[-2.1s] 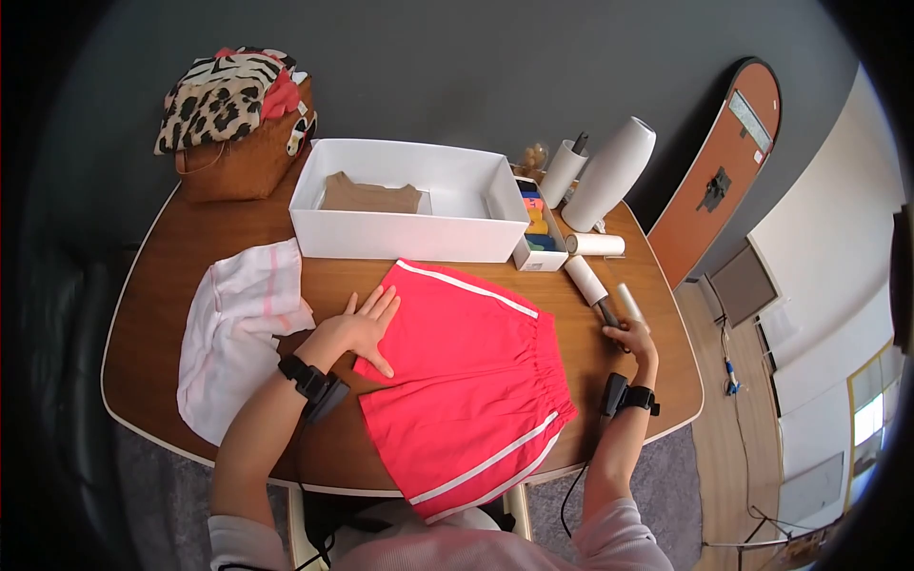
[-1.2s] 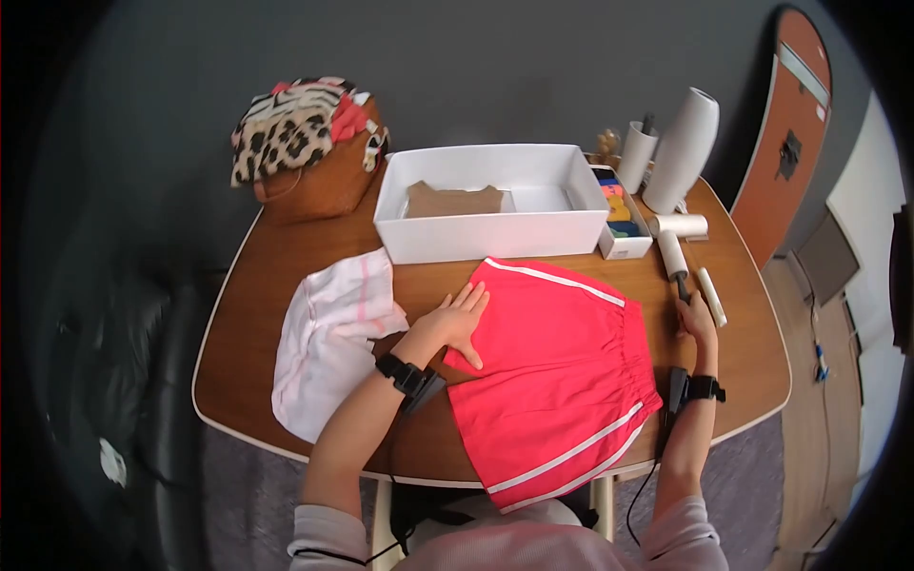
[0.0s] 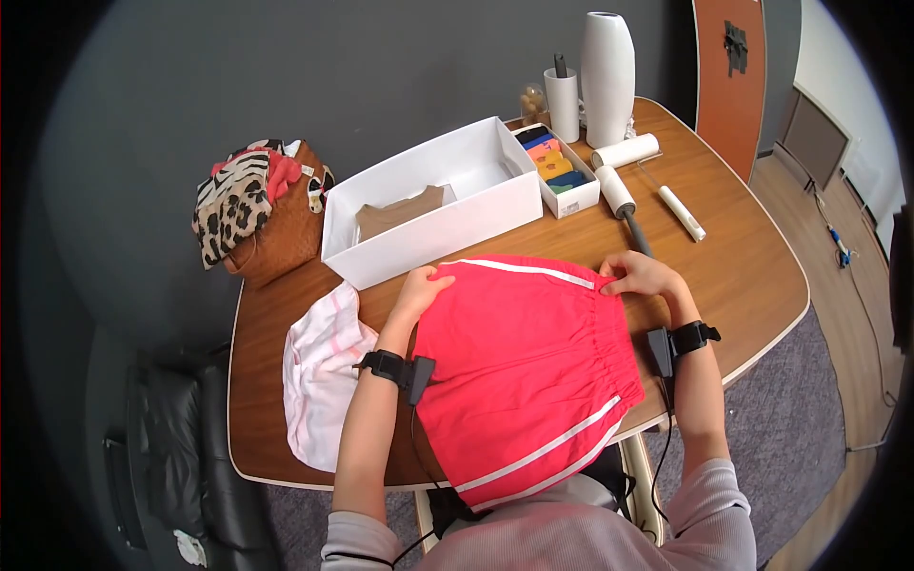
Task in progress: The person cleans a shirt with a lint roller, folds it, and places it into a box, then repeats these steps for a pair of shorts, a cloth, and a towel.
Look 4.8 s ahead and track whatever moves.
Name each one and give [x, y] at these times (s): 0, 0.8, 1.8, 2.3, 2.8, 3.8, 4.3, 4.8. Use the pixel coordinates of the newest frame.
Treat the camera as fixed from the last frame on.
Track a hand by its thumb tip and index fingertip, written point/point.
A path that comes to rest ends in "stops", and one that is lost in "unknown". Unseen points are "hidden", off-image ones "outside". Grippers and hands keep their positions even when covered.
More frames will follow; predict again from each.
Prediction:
pink shorts with white stripes: [526, 368] [481, 304] [514, 351] [508, 345] [534, 349] [507, 373] [508, 378] [501, 368]
large lint roller with white handle: [626, 151] [626, 151] [626, 151] [627, 155] [608, 117] [429, 336] [421, 335] [511, 316]
left hand: [453, 281]/[445, 278] [342, 303]/[349, 300] [433, 384]/[434, 311] [468, 402]/[421, 344] [471, 425]/[474, 351] [444, 392]/[417, 317] stops
right hand: [604, 293]/[604, 283] [575, 383]/[557, 357] [629, 245]/[643, 221] [675, 210]/[689, 203] [695, 195]/[706, 204] [520, 253]/[512, 234] [403, 230]/[428, 240] [518, 192]/[543, 210]

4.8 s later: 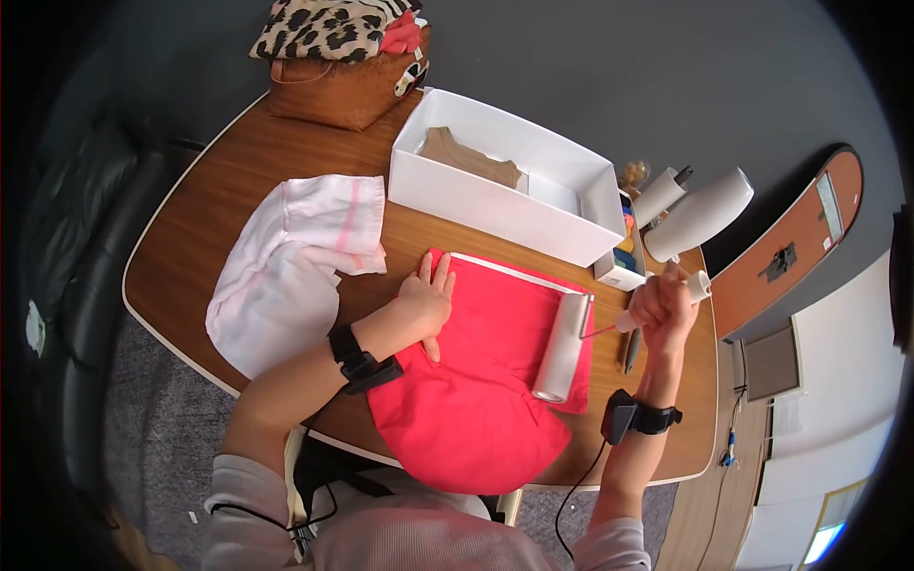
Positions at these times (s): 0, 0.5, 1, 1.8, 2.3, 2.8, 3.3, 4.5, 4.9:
pink shorts with white stripes: [481, 371] [479, 374] [478, 367] [474, 373] [481, 368] [482, 369] [460, 370] stops
large lint roller with white handle: [563, 347] [601, 368] [624, 354] [480, 274] [564, 296] [632, 337] [442, 265] [513, 309] [437, 281]
left hand: [427, 363]/[446, 273] [430, 338]/[445, 260] [408, 329]/[422, 267] [411, 327]/[437, 262] [408, 331]/[442, 282] stops
right hand: [668, 273]/[670, 299] [697, 276]/[699, 303] [606, 219]/[603, 229] [500, 157]/[500, 177] [577, 201]/[580, 220] [633, 265]/[635, 272] [520, 182]/[524, 206] [654, 218]/[656, 251] [528, 163]/[533, 181]

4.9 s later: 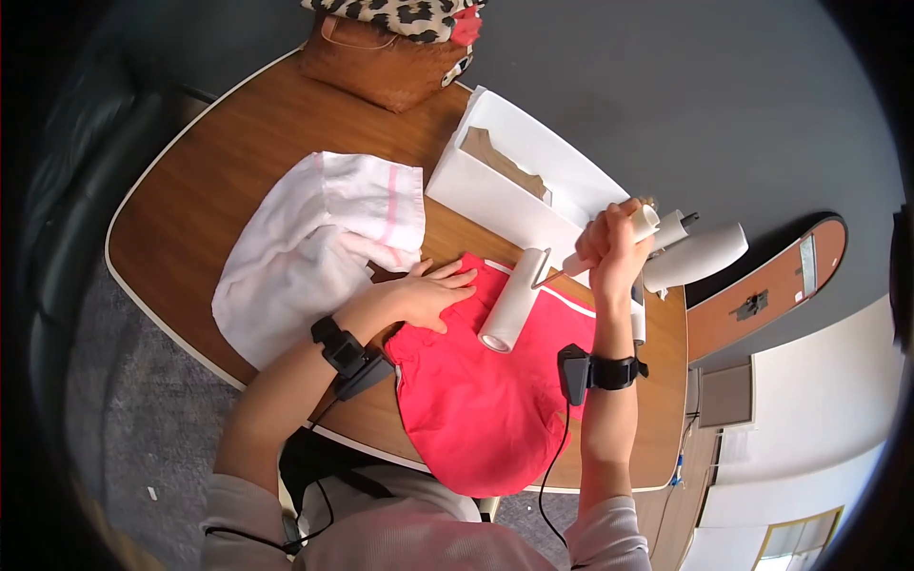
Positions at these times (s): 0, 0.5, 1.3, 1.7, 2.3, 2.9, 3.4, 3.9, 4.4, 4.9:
pink shorts with white stripes: [488, 374] [489, 373] [490, 383] [484, 380] [491, 374] [490, 371] [493, 372] [483, 367] [510, 365] [502, 364]
large lint roller with white handle: [514, 300] [597, 364] [534, 295] [588, 361] [579, 325] [580, 352] [621, 370] [530, 338] [612, 370] [574, 365]
left hand: [435, 334]/[469, 291] [436, 335]/[470, 291] [436, 351]/[481, 362] [432, 350]/[480, 363] [442, 335]/[488, 336] [447, 336]/[478, 291] [457, 339]/[484, 287] [463, 337]/[485, 280] [457, 332]/[489, 283] [447, 330]/[476, 290]
right hand: [615, 208]/[616, 225] [596, 275]/[597, 283] [629, 209]/[628, 227] [626, 263]/[627, 278] [681, 251]/[686, 269] [610, 291]/[616, 303] [707, 315]/[702, 331] [633, 272]/[635, 294] [611, 325]/[622, 330] [724, 341]/[708, 359]

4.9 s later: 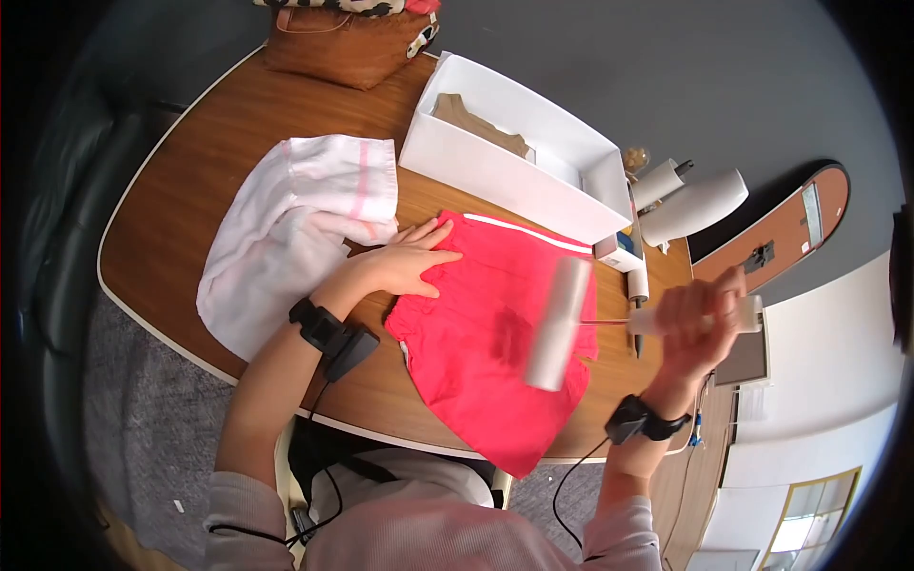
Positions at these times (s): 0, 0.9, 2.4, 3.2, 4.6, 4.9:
large lint roller with white handle: [557, 324] [557, 359] [653, 404] [636, 379] [741, 360] [643, 357]
left hand: [431, 300]/[458, 256] [431, 298]/[457, 257] [458, 388]/[416, 330] [465, 388]/[475, 302] [468, 407]/[474, 309] [469, 407]/[474, 310]
right hand: [726, 288]/[710, 310] [669, 321]/[665, 342] [640, 352]/[653, 359] [645, 325]/[641, 334] [750, 335]/[749, 332] [636, 289]/[638, 295]

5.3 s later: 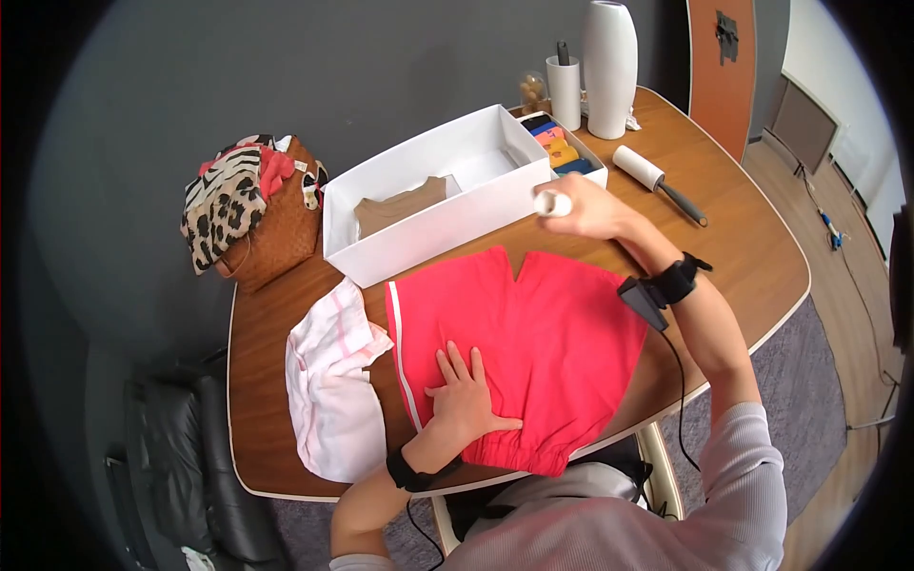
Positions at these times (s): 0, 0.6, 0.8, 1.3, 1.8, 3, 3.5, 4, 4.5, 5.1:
pink shorts with white stripes: [504, 351] [492, 338] [504, 347] [508, 346] [504, 344] [516, 340] [512, 342] [527, 345] [537, 351] [543, 348]
large lint roller with white handle: [553, 204] [507, 391] [520, 378] [572, 349] [650, 292] [574, 286] [570, 301] [499, 350] [439, 377] [497, 280]
right hand: [546, 219]/[557, 214] [538, 325]/[562, 328] [554, 291]/[579, 293] [646, 214]/[659, 228] [675, 179]/[691, 190] [593, 199]/[625, 204] [540, 258]/[555, 253] [549, 310]/[572, 295] [439, 348]/[451, 339] [480, 228]/[493, 223]

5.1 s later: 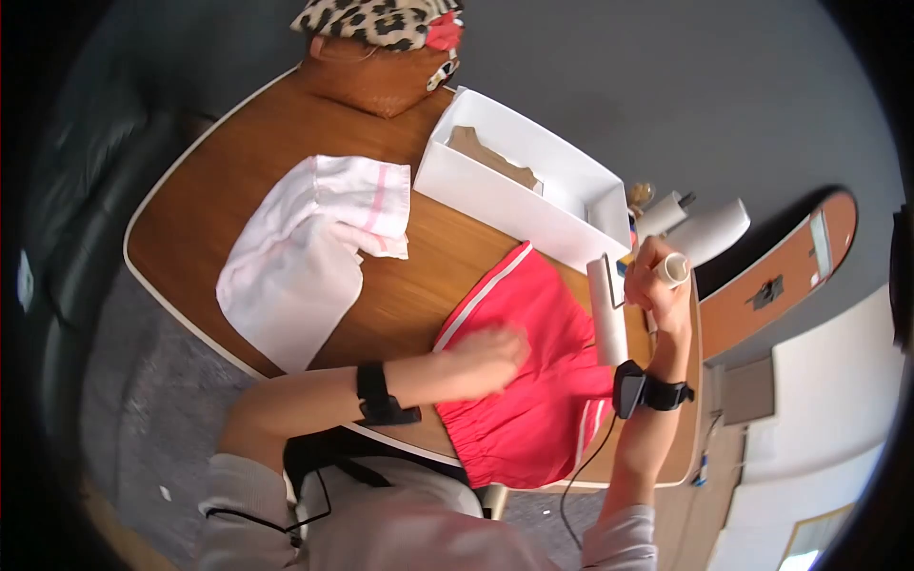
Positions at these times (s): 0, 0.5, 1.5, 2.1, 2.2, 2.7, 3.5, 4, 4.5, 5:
pink shorts with white stripes: [531, 371] [513, 393] [498, 359] [506, 362] [507, 358] [503, 357] [505, 354] [514, 360] [475, 353] hidden
large lint roller with white handle: [608, 311] [594, 335] [639, 418] [703, 372] [702, 372] [616, 385] [613, 401] [629, 401] [625, 386] [591, 390]
left hand: [492, 407]/[522, 356] [464, 397]/[480, 333] [453, 376]/[444, 289] [464, 387]/[437, 312] [479, 380]/[482, 308] [481, 395]/[528, 328] [557, 367]/[527, 336] [509, 389]/[526, 326] [487, 386]/[496, 313] unknown
right hand: [637, 274]/[642, 279] [555, 275]/[562, 273] [621, 359]/[624, 360] [732, 348]/[731, 358] [736, 354]/[734, 365] [679, 341]/[681, 352] [732, 366]/[723, 381] [683, 319]/[680, 330] [728, 337]/[723, 354] [645, 317]/[643, 330]

